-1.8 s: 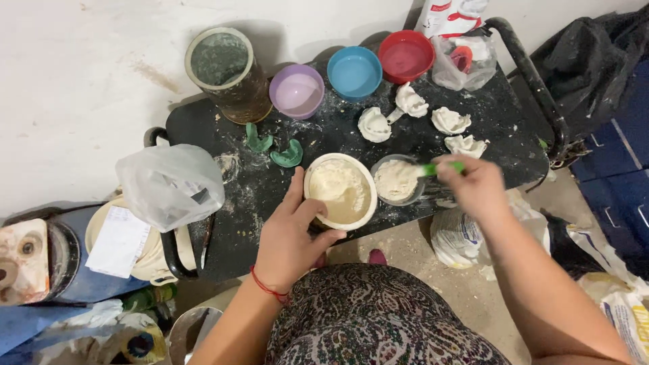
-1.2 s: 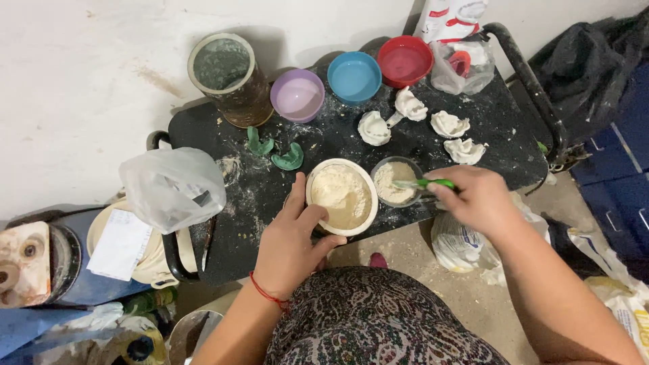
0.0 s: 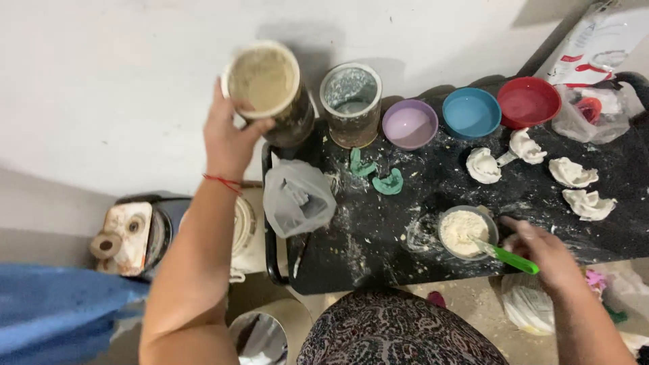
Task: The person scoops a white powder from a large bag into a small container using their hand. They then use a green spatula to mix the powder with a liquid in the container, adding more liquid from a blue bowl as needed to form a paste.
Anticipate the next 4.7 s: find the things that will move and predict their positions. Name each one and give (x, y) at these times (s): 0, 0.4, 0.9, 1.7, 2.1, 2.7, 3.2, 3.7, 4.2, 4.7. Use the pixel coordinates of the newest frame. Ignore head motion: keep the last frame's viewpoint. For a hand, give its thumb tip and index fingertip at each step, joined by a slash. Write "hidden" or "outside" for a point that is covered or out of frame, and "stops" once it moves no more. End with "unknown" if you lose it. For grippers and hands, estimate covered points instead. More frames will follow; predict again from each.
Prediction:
tall cream-rimmed powder jar: (270, 91) (292, 116) (292, 122) stops
small clear mixing cup: (467, 232) (467, 232) (467, 232) (457, 236) (452, 222) (460, 221) stops
blue bowl: (472, 113) (472, 113) (472, 113) (506, 119) (531, 193) (524, 213) (521, 213) (522, 210) (524, 209) (500, 135)
left hand: (271, 126)/(253, 115) (290, 141)/(276, 133) (276, 143)/(261, 122) (439, 238)/(436, 218) (429, 219)/(430, 197) (435, 257)/(414, 215) (442, 262)/(422, 220) (440, 262)/(420, 220) (439, 263)/(420, 220) (429, 262)/(409, 224)
right hand: (523, 221)/(506, 225) (536, 232)/(534, 241) (485, 154)/(498, 135) (499, 161)/(515, 149) (531, 236)/(550, 220) (529, 251)/(548, 240) (529, 251)/(549, 241) (531, 245)/(550, 239) (529, 246)/(549, 237) (497, 169)/(515, 167)

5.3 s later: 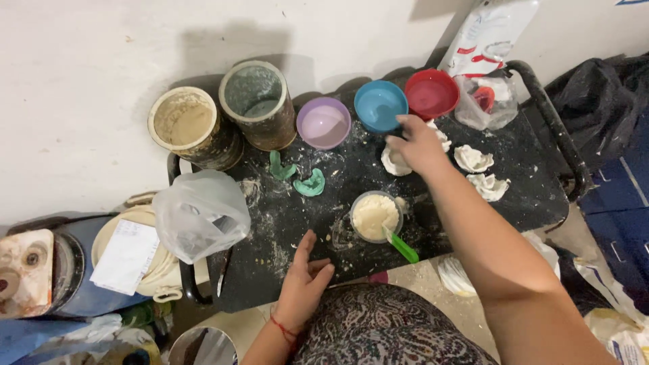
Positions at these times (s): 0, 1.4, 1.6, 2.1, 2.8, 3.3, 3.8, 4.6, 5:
green-handled spatula: (400, 244) (395, 215) (399, 221) (400, 221) (388, 219) (386, 221) (383, 222) (405, 223) (398, 206)
left hand: (329, 266)/(310, 232) (382, 244)/(365, 190) (382, 242)/(366, 192) (383, 238)/(368, 195) (384, 237)/(367, 197) (384, 241)/(365, 194) stops
right hand: (389, 143)/(398, 122) (387, 222)/(382, 211) (391, 228)/(384, 221) (390, 227)/(386, 223) (379, 226)/(376, 219) (380, 227)/(376, 220) (372, 227)/(372, 222) (394, 230)/(388, 220) (387, 215)/(383, 206)

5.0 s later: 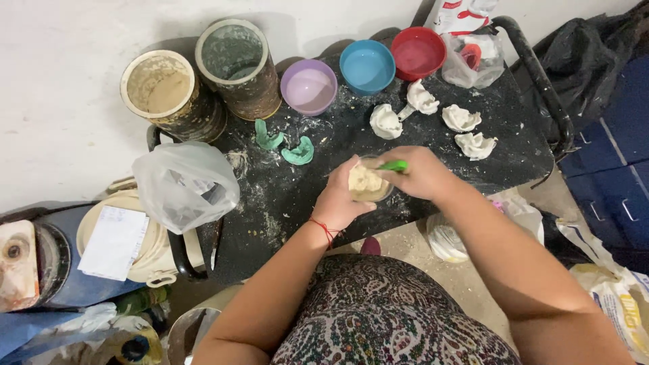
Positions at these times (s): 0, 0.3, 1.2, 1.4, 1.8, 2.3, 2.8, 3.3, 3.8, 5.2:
small clear mixing cup: (369, 180) (365, 179) (367, 177) (369, 181) (368, 180) (369, 179) (369, 182) (361, 187) (367, 198) (362, 178)
green-handled spatula: (389, 166) (375, 183) (376, 188) (395, 165) (385, 164) (397, 167) (403, 163) (380, 177) (353, 177) hidden
left hand: (376, 205)/(354, 157) (381, 206)/(358, 156) (378, 207)/(356, 157) (378, 207)/(356, 157) (377, 208)/(355, 158) (377, 208)/(355, 157) (373, 213)/(351, 153) (325, 178)/(356, 158) (351, 175)/(365, 164) (336, 162)/(350, 149)
right hand: (379, 176)/(374, 168) (364, 189)/(362, 184) (363, 198)/(362, 186) (381, 173)/(376, 166) (372, 170)/(369, 166) (383, 179)/(381, 172) (382, 167)/(385, 159) (397, 176)/(390, 173) (367, 170)/(372, 170) (393, 189)/(400, 197)

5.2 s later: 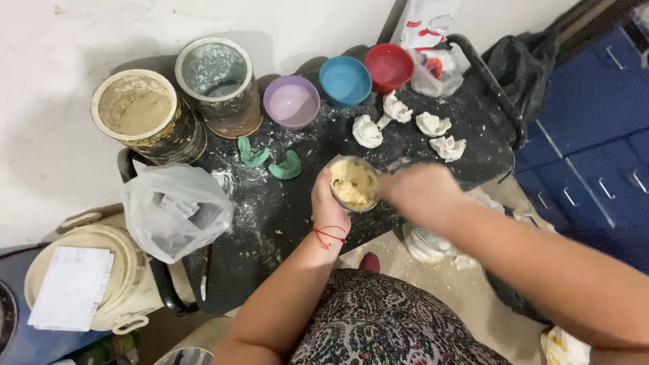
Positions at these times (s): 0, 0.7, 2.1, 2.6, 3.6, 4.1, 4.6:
small clear mixing cup: (355, 184) (369, 177) (368, 179) (372, 178) (381, 179) (371, 190) (370, 189)
green-handled spatula: hidden hidden hidden hidden (402, 187) (419, 175) (385, 156)
left hand: (330, 169)/(340, 157) (347, 159)/(354, 159) (349, 158)/(354, 158) (347, 159)/(353, 157) (360, 158)/(368, 153) (344, 181)/(350, 167) (370, 201)/(356, 183)
right hand: (389, 190)/(397, 196) (407, 169)/(413, 177) (409, 181)/(415, 188) (421, 170)/(420, 178) (426, 192)/(426, 207) (431, 177)/(411, 189) (393, 174)/(390, 173)

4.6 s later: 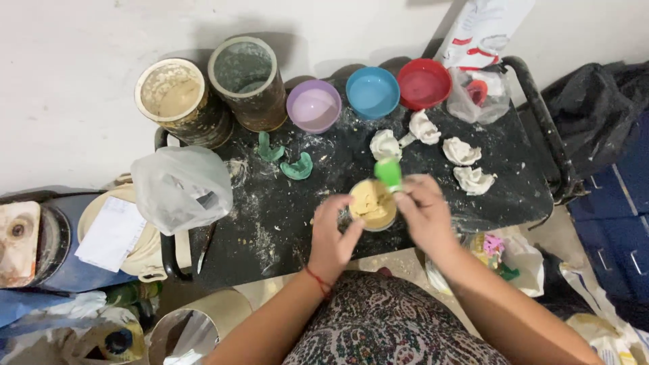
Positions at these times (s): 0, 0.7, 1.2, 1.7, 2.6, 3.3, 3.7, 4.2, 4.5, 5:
green-handled spatula: (389, 177) (291, 226) (317, 216) (338, 219) (334, 220) (331, 220) (309, 225) (332, 194) (390, 180) (383, 191)
blue bowl: (372, 93) (371, 94) (412, 143) (425, 187) (417, 188) (409, 159) (371, 100) stops
left hand: (363, 219)/(356, 198) (307, 248)/(312, 240) (328, 243)/(332, 246) (345, 250)/(348, 253) (342, 251)/(345, 245) (339, 253)/(339, 258) (321, 251)/(323, 256) (342, 236)/(344, 230) (370, 231)/(365, 227) (374, 238)/(355, 181)
right hand: (393, 197)/(391, 195) (370, 121)/(378, 116) (419, 183)/(432, 168) (431, 228)/(449, 209) (423, 220)/(443, 209) (420, 193)/(430, 185) (368, 125)/(383, 124) (359, 199)/(361, 201) (405, 205)/(402, 196) (398, 202)/(398, 211)

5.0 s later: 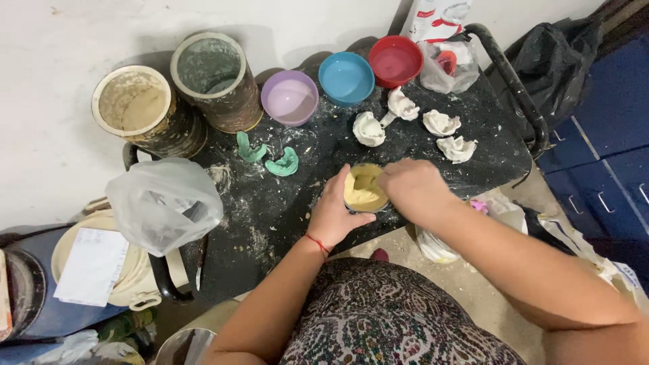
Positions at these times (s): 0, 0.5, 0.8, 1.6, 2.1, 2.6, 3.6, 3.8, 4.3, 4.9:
small clear mixing cup: (365, 189) (367, 189) (368, 186) (389, 194) (377, 173) (374, 173) (374, 172) (381, 178) stops
green-handled spatula: (377, 171) (371, 182) (393, 178) (369, 176) (397, 165) (393, 166) hidden hidden hidden hidden
left hand: (375, 220)/(347, 166) (375, 222)/(343, 165) (373, 215)/(344, 168) (366, 163)/(381, 164) (353, 159)/(360, 148) (344, 154)/(360, 144) (351, 156)/(362, 144) (352, 159)/(367, 148) (356, 156)/(370, 145) (361, 157)/(370, 147)
right hand: (393, 179)/(395, 189) (389, 183)/(388, 173) (401, 170)/(399, 161) (383, 158)/(382, 154) (431, 172)/(438, 171) (414, 166)/(422, 168) (411, 179)/(416, 192) (417, 163)/(426, 172) (422, 185)/(423, 197) (424, 181)/(424, 194)

